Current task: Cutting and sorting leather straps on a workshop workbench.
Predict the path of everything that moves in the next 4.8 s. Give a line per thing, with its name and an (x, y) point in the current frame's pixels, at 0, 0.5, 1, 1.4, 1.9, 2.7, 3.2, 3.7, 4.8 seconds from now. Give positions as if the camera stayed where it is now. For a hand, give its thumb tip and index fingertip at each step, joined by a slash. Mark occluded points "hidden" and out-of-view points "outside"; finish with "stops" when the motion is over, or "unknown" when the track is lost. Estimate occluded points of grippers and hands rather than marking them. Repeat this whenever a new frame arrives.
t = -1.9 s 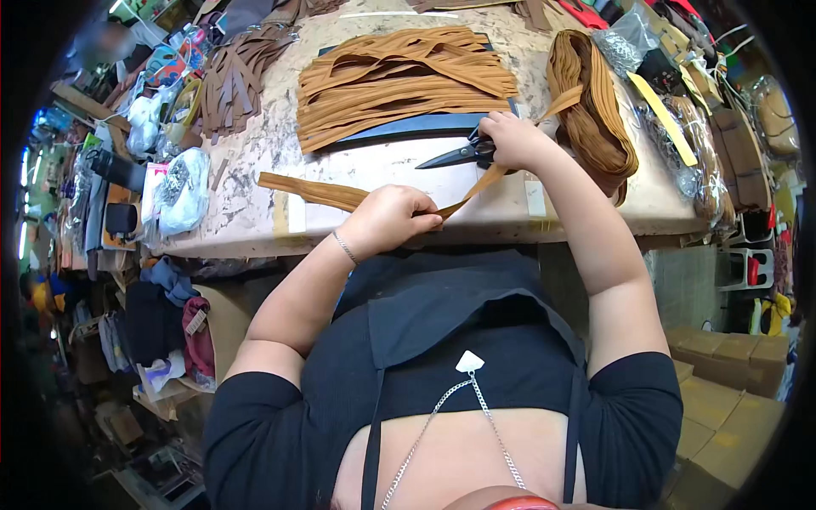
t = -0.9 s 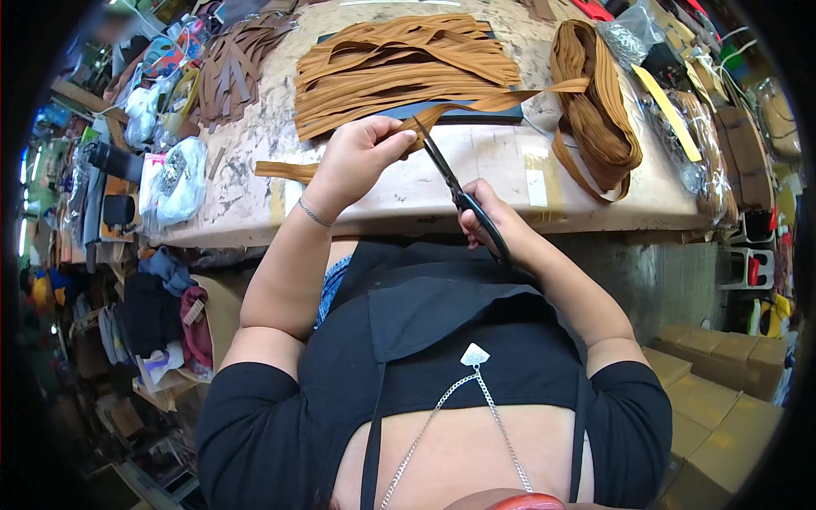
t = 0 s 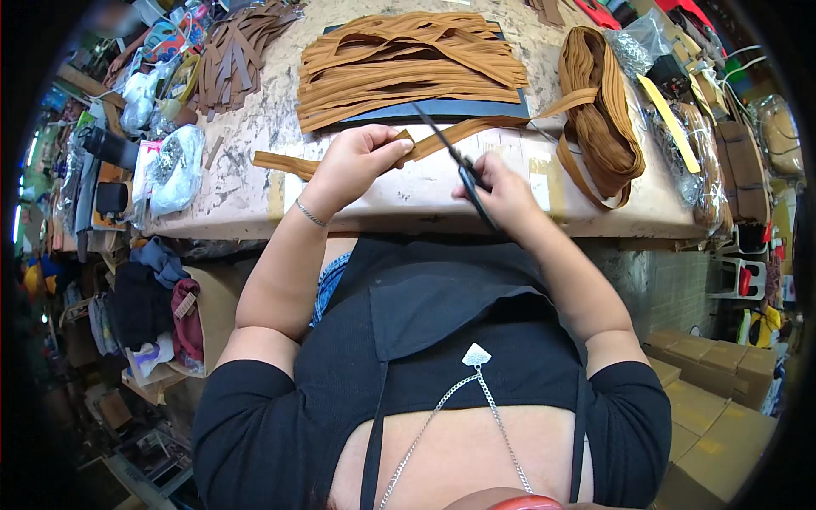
black-handled scissors: (462, 163) (456, 98) (466, 96) stops
long coiled tan zipper tape: (497, 122) (497, 122) (497, 122) (497, 122) (497, 122) (497, 122) (497, 122) (497, 122) (513, 139)
tan zipper strip: (312, 170) (325, 173) (429, 158) (412, 167) (412, 167) (412, 167) (412, 167) (412, 167) (401, 168)
tan zipper strip: (315, 167) (328, 171) (435, 152) (434, 143) (433, 191) (422, 195) (420, 196) (415, 197) hidden
left hand: (406, 147)/(407, 155) (414, 170)/(403, 108) (349, 161)/(348, 155) (343, 153)/(342, 143) (342, 199)/(349, 176) (353, 234)/(358, 205) (355, 237)/(360, 207) (356, 237)/(355, 204) (307, 165)/(307, 153)
right hand: (459, 184)/(476, 173) (446, 124)/(447, 109) (519, 157)/(520, 156) (524, 149)/(524, 149) (531, 194)/(532, 187) (519, 229)/(522, 198) (521, 228)/(522, 197) (523, 227)/(523, 195) (531, 154)/(539, 139)

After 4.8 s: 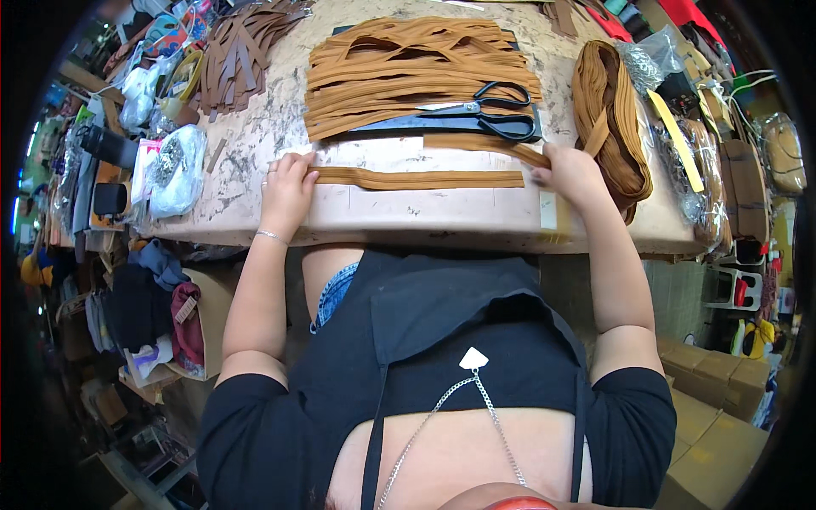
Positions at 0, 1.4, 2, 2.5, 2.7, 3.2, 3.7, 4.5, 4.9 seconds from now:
long coiled tan zipper tape: (523, 153) (553, 181) (548, 173) (541, 172) (539, 172) (540, 174) (573, 177) (574, 162) (545, 161)
tan zipper strip: (411, 180) (423, 153) (447, 174) (447, 185) (446, 185) (444, 184) (340, 161) (329, 160) (364, 176)
left hand: (313, 173)/(313, 160) (418, 132)/(430, 118) (440, 157)/(437, 130) (438, 158)/(434, 163) (436, 160)/(433, 165) (437, 160)/(433, 163) (181, 151)/(188, 146) (161, 165)/(169, 160) (371, 184)/(354, 147)
right hand: (540, 169)/(549, 154) (461, 198)/(447, 192) (448, 209)/(452, 212) (447, 212)/(459, 219) (447, 211)/(458, 218) (446, 210)/(460, 216) (472, 200)/(492, 197) (478, 176)/(481, 168) (448, 196)/(454, 192)

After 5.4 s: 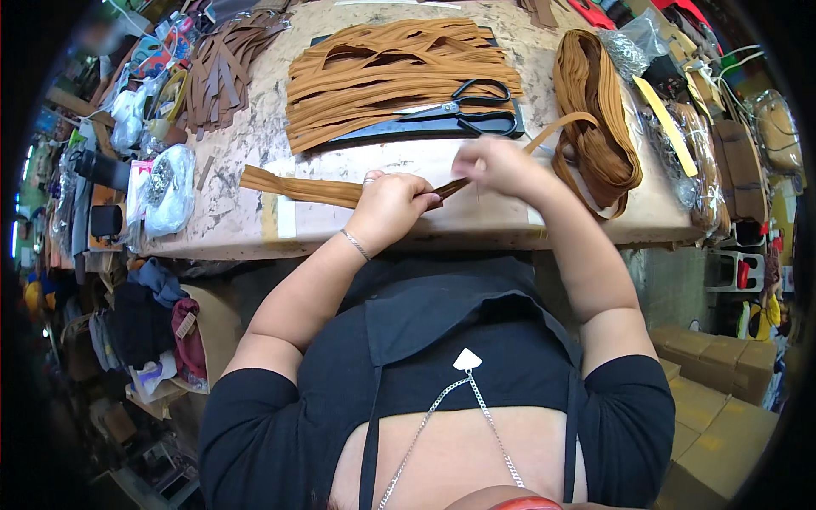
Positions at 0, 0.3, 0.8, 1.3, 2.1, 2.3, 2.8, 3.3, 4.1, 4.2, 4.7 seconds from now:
black-handled scissors: (459, 108) (459, 112) (508, 173) (458, 204) (469, 167) (461, 155) (467, 158) stops
long coiled tan zipper tape: (535, 142) (504, 165) (477, 132) (491, 130) (532, 138) stops
tan zipper strip: (342, 194) (334, 195) (314, 189) (319, 191) (316, 190) (330, 192) (422, 179) (407, 179) stops
tan zipper strip: hidden hidden hidden hidden (318, 188) (332, 189) (431, 171) (428, 148) (424, 213) (417, 214) (410, 212)
left hand: (434, 199)/(425, 197) (425, 199)/(420, 198) (413, 161)/(412, 170) (420, 160)/(422, 163) (417, 171)/(418, 170) (433, 181)/(430, 147) (343, 186)/(339, 181) (328, 171)/(322, 166) (343, 225)/(343, 211) (357, 242)/(357, 220) (369, 257)/(362, 221)
right hand: (461, 164)/(461, 161) (496, 114)/(479, 100) (496, 212)/(494, 190) (454, 232)/(458, 233) (486, 183)/(494, 160) (467, 163)/(469, 140) (515, 166)/(512, 163) (527, 149)/(523, 143) (522, 206)/(523, 192) (518, 219)/(524, 196) (506, 245)/(517, 208)

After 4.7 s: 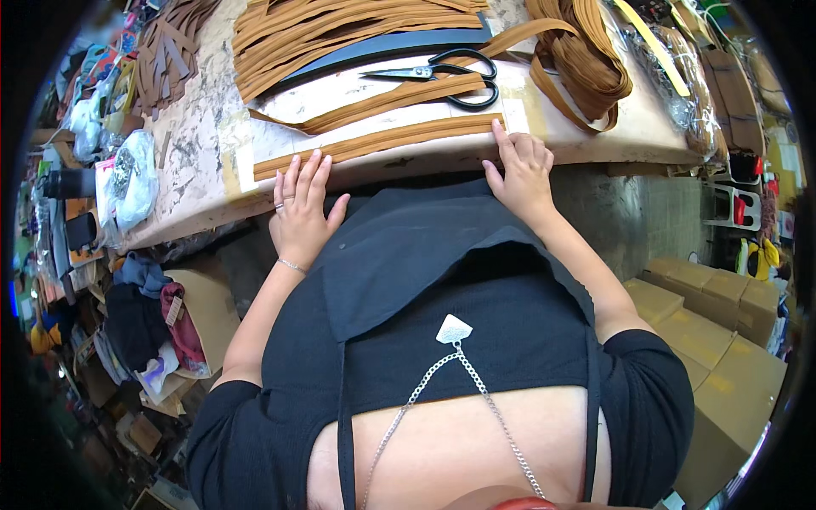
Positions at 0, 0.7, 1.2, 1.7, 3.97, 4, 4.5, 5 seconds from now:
black-handled scissors: (432, 74) (432, 74) (432, 74) (432, 74) (440, 71) (445, 76) (367, 40) (367, 40)
tan zipper strip: (370, 107) (370, 107) (370, 107) (370, 107) (362, 38) (361, 38) hidden hidden
left hand: (341, 196)/(327, 157) (345, 196)/(330, 157) (344, 194)/(324, 155) (341, 194)/(321, 155) (269, 63)/(264, 57) (269, 62)/(264, 56) (263, 64)/(248, 57) (261, 64)/(246, 60)
right hand: (490, 165)/(497, 123) (492, 167)/(504, 124) (497, 164)/(506, 123) (498, 164)/(506, 124) (485, 107)/(480, 81) (492, 110)/(487, 85) (441, 103)/(444, 86) (439, 100)/(445, 89)

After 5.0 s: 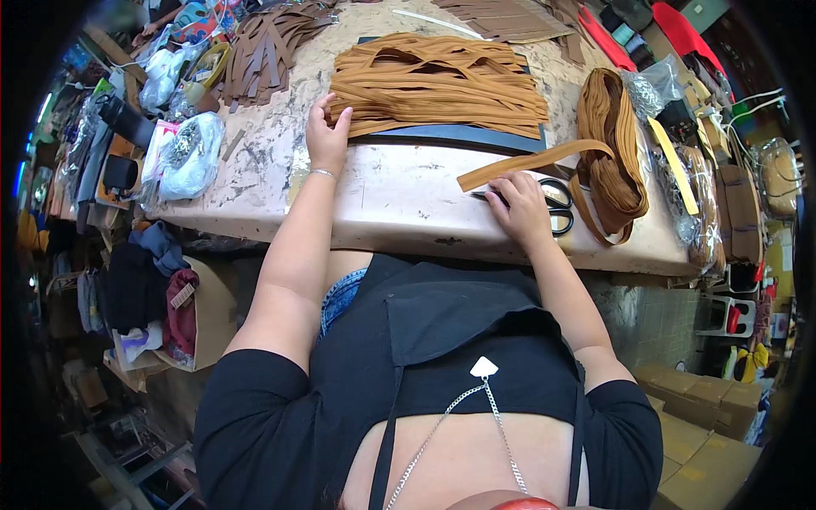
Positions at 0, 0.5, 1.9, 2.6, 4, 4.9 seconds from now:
bunch of tan zipper strips: hidden (414, 151) (404, 181) (406, 180) (410, 174) (406, 170)
left hand: (349, 110)/(336, 100) (343, 125)/(362, 130) (352, 154)/(342, 137) (324, 131)/(346, 122) (342, 119)/(354, 119) (335, 128)/(345, 143)
right hand: (491, 195)/(497, 186) (403, 112)/(408, 99) (383, 121)/(385, 114) (364, 150)/(364, 144) (395, 112)/(396, 106) (400, 108)/(404, 102)

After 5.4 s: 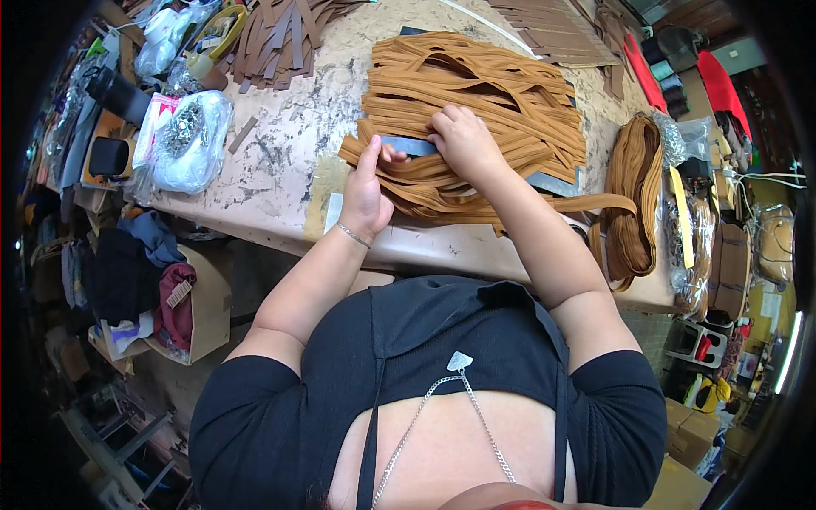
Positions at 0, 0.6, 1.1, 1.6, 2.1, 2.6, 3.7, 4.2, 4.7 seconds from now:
left hand: (370, 135)/(381, 159) (372, 137)/(394, 135) (372, 134)/(383, 145) (370, 132)/(377, 154) (377, 132)/(388, 140) (375, 144)/(383, 144) (378, 148)/(386, 162) (377, 146)/(386, 156) (385, 149)/(395, 144)
right hand: (432, 137)/(434, 130) (424, 139)/(425, 132) (419, 146)/(418, 137) (445, 112)/(443, 103) (425, 151)/(419, 143) (442, 120)/(443, 114) (448, 121)/(446, 112) (430, 144)/(429, 135) (420, 153)/(418, 147)

